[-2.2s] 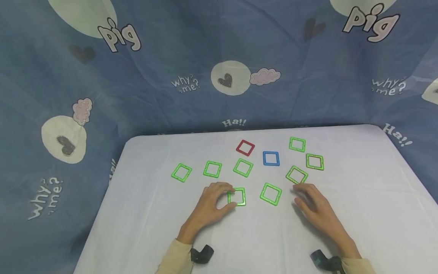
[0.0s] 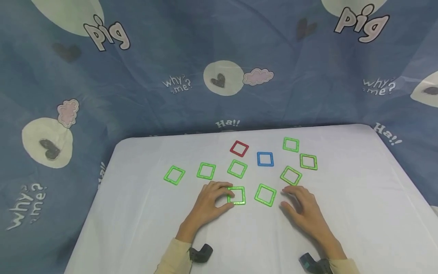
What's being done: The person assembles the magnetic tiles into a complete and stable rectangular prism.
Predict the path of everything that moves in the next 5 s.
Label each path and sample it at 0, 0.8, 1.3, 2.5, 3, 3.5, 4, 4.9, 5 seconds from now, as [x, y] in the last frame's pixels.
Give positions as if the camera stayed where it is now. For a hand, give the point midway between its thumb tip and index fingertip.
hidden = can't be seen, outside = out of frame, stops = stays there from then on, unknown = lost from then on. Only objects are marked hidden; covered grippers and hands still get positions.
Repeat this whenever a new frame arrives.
green square magnetic tile: [266, 195] [265, 196] [261, 196] [257, 195] stops
left hand: [227, 200] [227, 201] [227, 201] [227, 201] [227, 200] [227, 199] [228, 198] [223, 186] [221, 185]
right hand: [274, 196] [261, 201] [259, 200] [255, 200] stops

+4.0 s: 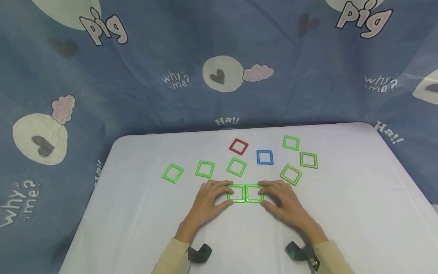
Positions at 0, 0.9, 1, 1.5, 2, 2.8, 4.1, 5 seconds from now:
left hand: [227, 197] [222, 185] [220, 183] [215, 180] [190, 175] [167, 169] stops

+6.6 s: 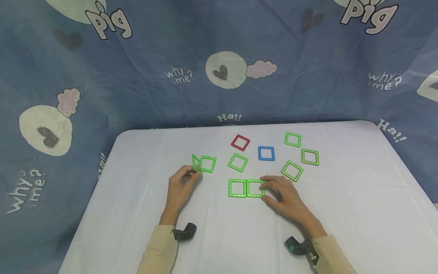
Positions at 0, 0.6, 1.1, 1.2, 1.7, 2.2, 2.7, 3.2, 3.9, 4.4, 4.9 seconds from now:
green square magnetic tile: [197, 164] [205, 167] [209, 169] [210, 169] [214, 173] [217, 175] [219, 177] [222, 180] [225, 181] stops
left hand: [194, 171] [201, 176] [206, 178] [206, 179] [210, 182] [213, 185] [215, 187] [217, 190] [219, 191] stops

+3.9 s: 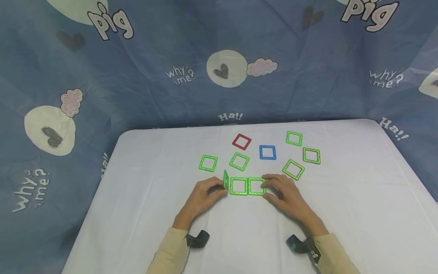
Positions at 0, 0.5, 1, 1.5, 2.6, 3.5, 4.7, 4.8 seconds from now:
right hand: [255, 191] [255, 191] [255, 191] [255, 191] [256, 191] [260, 186] [285, 172] [285, 172]

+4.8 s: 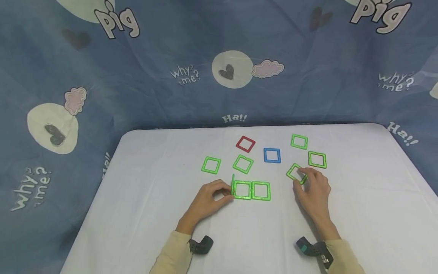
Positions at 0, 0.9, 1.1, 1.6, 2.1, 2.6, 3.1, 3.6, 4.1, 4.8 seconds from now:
green and red square magnetic tile: [297, 174] [297, 174] [295, 173] [294, 174] [293, 173] [292, 171] [291, 173] [286, 176] [284, 174] [276, 174]
right hand: [290, 176] [290, 178] [288, 178] [287, 179] [286, 178] [289, 174] [287, 175] [284, 175] [283, 173] [275, 172]

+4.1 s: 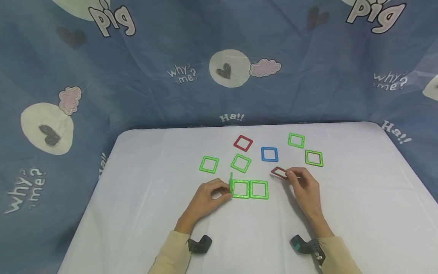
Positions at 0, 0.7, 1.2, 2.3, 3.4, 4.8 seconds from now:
green and red square magnetic tile: [281, 173] [274, 173] [270, 174] [259, 174] [249, 174] [242, 176]
right hand: [280, 172] [272, 171] [269, 172] [257, 172] [246, 170] [238, 172]

